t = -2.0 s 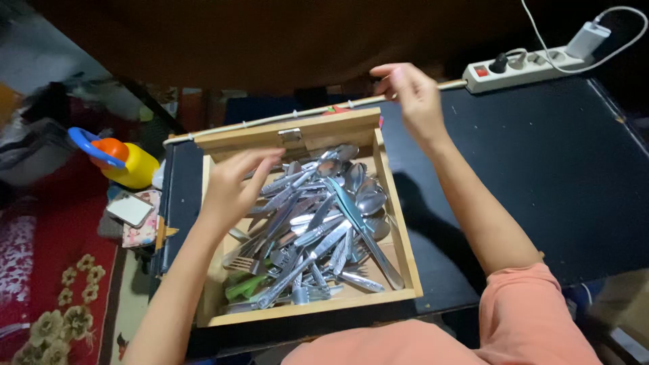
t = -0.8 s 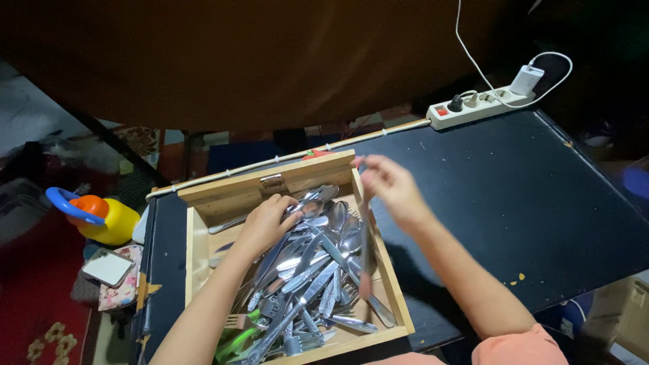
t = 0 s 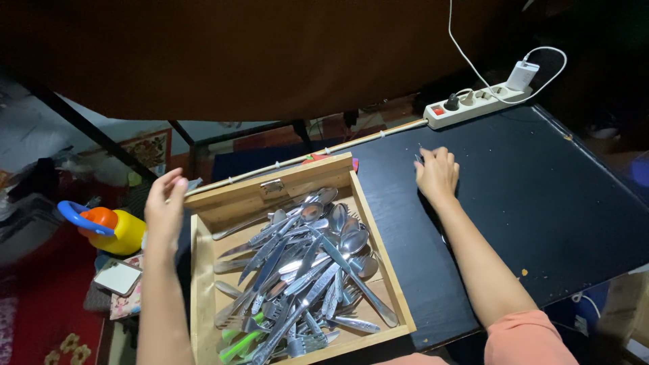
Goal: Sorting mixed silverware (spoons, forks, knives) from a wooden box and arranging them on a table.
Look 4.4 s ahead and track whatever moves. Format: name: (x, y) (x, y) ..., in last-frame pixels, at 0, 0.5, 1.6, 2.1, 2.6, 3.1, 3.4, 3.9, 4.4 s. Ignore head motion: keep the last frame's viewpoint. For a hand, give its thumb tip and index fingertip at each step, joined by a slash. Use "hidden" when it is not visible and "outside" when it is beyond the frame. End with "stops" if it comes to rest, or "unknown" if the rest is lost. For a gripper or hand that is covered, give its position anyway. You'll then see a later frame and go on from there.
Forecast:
wooden cutlery box: (291, 266) (296, 262) (302, 265) (307, 277) stops
steel spoon: hidden hidden (319, 200) (323, 214) (340, 203) (447, 184) (447, 189) (445, 203) (445, 203)
left hand: (185, 184)/(180, 171) (220, 211)/(191, 189) (211, 209)/(195, 170) (212, 230)/(194, 192) (216, 212)/(173, 180) (336, 199)/(328, 194) (334, 207)/(331, 195) (324, 207)/(326, 198) (321, 202)/(320, 188)
right hand: (416, 165)/(422, 152) (359, 209)/(355, 159) (368, 195)/(369, 144) (337, 213)/(343, 204) (371, 165)/(374, 168) (433, 142)/(431, 143) (437, 154)/(438, 157) (338, 224)/(341, 213) (347, 220)/(348, 207)

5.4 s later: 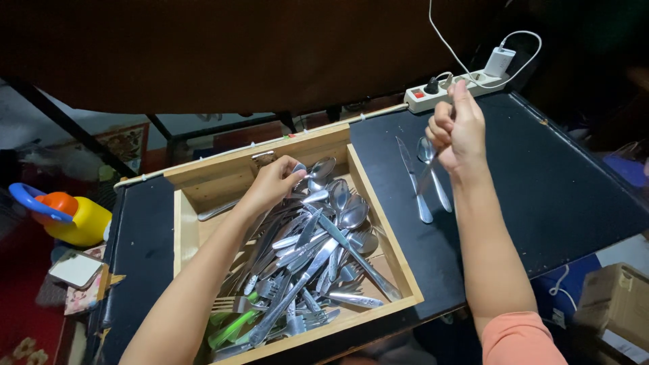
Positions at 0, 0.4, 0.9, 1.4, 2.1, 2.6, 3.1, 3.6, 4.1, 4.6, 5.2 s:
steel fork: (434, 147) (453, 161) (450, 170) stops
steel table knife: (270, 223) (267, 220) (258, 209) (296, 195) (461, 122) (459, 147) (450, 151) stops
steel spoon: hidden hidden hidden hidden hidden hidden hidden hidden (326, 220) (398, 153) (476, 156)
left hand: (304, 177)/(301, 173) (302, 162)/(305, 162) (268, 132)/(277, 134) (288, 147)/(312, 139) (313, 177)/(309, 165) (318, 194)/(314, 179) (321, 193)/(313, 190) (321, 203)/(307, 202) (323, 199)/(321, 194) (322, 203)/(322, 189) (319, 193)/(318, 189)
right hand: (468, 81)/(454, 94) (437, 148)/(459, 126) (388, 121)/(378, 106) (295, 224)/(297, 219) (464, 126)/(462, 121) (463, 152)/(461, 144) (348, 154)/(337, 144) (333, 207)/(336, 188) (338, 191)/(345, 190) (420, 98)/(406, 117) (462, 132)/(463, 127)

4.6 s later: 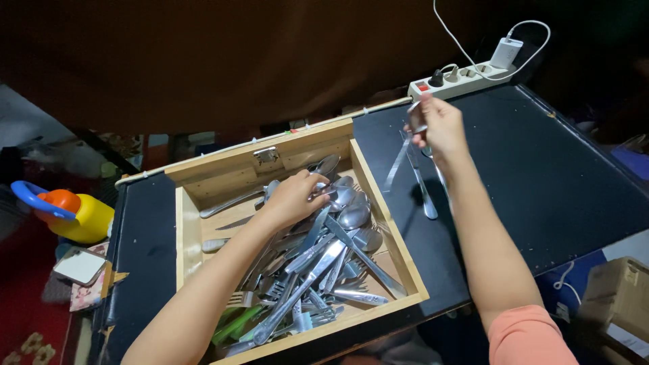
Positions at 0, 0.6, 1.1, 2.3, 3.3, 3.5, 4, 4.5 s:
steel spoon: (404, 147) (482, 149) (470, 163) stops
pointed steel knife: hidden hidden (305, 211) (405, 175) (415, 173) stops
small steel spoon: hidden hidden hidden hidden hidden (330, 220) (383, 159) (405, 178)
left hand: (325, 198)/(325, 184) (323, 188)/(322, 184) (337, 176)/(335, 177) (272, 155)/(253, 148) (271, 156)/(256, 147) (282, 150)/(269, 132) (313, 189)/(311, 170) (303, 181)/(306, 173)
right hand: (426, 90)/(411, 109) (468, 124)/(469, 120) (389, 115)/(381, 109) (395, 156)/(394, 144) (357, 223)/(352, 200) (349, 211)/(349, 202) (401, 100)/(393, 111) (387, 140)/(392, 147)

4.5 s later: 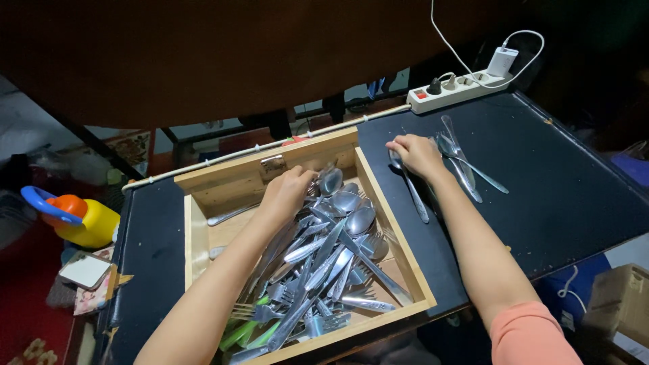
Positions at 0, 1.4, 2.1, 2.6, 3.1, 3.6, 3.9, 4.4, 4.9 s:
steel spoon: (309, 203) (424, 162) (424, 165) stops
steel spoon: hidden hidden hidden (313, 196) (314, 188) (320, 180) (329, 168) (455, 149) (450, 179)
large steel spoon: hidden hidden hidden hidden hidden hidden (324, 203) (340, 193) (324, 181)
left hand: (309, 185)/(311, 178) (325, 197)/(324, 183) (324, 200)/(322, 193) (315, 196)/(315, 178) (314, 189)/(315, 172) (313, 174)/(319, 146) (317, 177)/(323, 159) (338, 210)/(333, 205) (325, 187)/(318, 196)
right hand: (390, 145)/(395, 152) (394, 158)/(419, 131) (396, 142)/(406, 132) (340, 204)/(349, 188) (336, 185)/(348, 189) (339, 175)/(345, 176) (361, 140)/(361, 143) (472, 105)/(459, 117) (394, 128)/(397, 107)

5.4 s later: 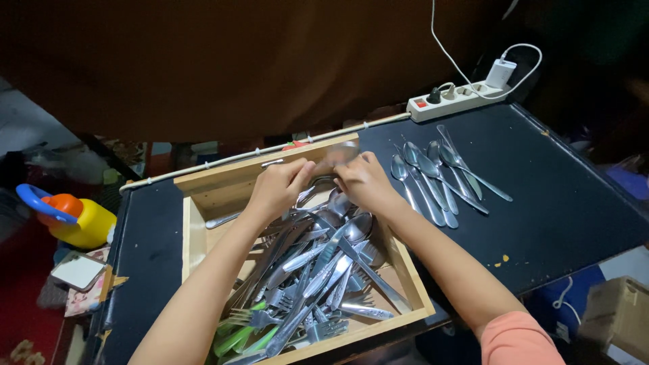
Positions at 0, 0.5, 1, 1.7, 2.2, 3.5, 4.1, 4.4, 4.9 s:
steel fork: hidden (315, 174) (328, 160) (423, 116) (450, 162) (443, 169) stops
steel fork: hidden hidden hidden (307, 159) (315, 164) (390, 143) (455, 170) (456, 171) (472, 180)
steel fork: hidden hidden hidden hidden hidden (320, 174) (304, 189) stops
left hand: (311, 166)/(301, 183) (317, 185)/(307, 180) (317, 174)/(311, 144) (315, 167)/(316, 161) (320, 168)/(316, 165) (325, 172)/(334, 162) (305, 187)/(309, 177) (304, 188)/(309, 178) (298, 189)/(299, 176)
right hand: (339, 180)/(342, 176) (335, 164)/(338, 165) (342, 152)/(340, 141) (441, 97)/(428, 103) (446, 146)/(447, 145) (396, 118)/(391, 122) (439, 166)/(454, 138) (443, 162)/(452, 143) (357, 157)/(350, 156)

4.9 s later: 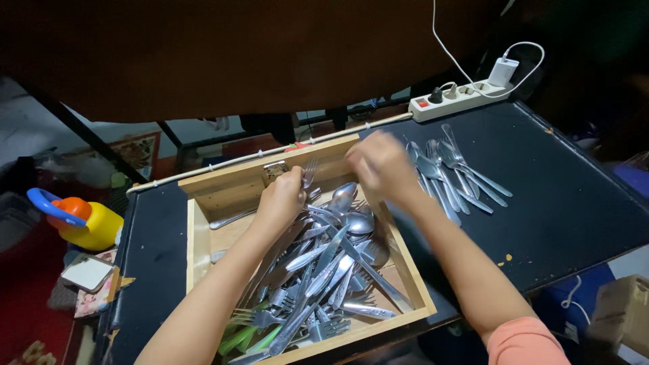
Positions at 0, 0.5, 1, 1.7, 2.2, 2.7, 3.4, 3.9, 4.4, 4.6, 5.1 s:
steel fork: (301, 193) (298, 195) (298, 199) (301, 200) (303, 200) (303, 202) (303, 201) (305, 200) (335, 191) (368, 182) (424, 178)
steel table knife: (327, 264) (322, 270) (325, 270) (338, 244) (481, 145) (472, 152) (475, 160) (480, 162) stops
left hand: (298, 192)/(300, 180) (298, 194)/(296, 180) (302, 197)/(297, 179) (304, 197)/(301, 184) (305, 197)/(302, 188) (307, 197)/(298, 188) (310, 197)/(300, 192) (315, 199)/(311, 197) (342, 192)/(340, 196) (347, 189)/(346, 196) (345, 247)/(339, 219)
right hand: (356, 159)/(350, 158) (331, 287)/(306, 254) (332, 281)/(322, 261) (375, 206)/(377, 211) (490, 146)/(482, 137) (486, 152)/(476, 152) (487, 170)/(481, 156) (416, 133)/(407, 125) (394, 131)/(389, 128) (394, 131)/(386, 132) (410, 139)/(405, 141)

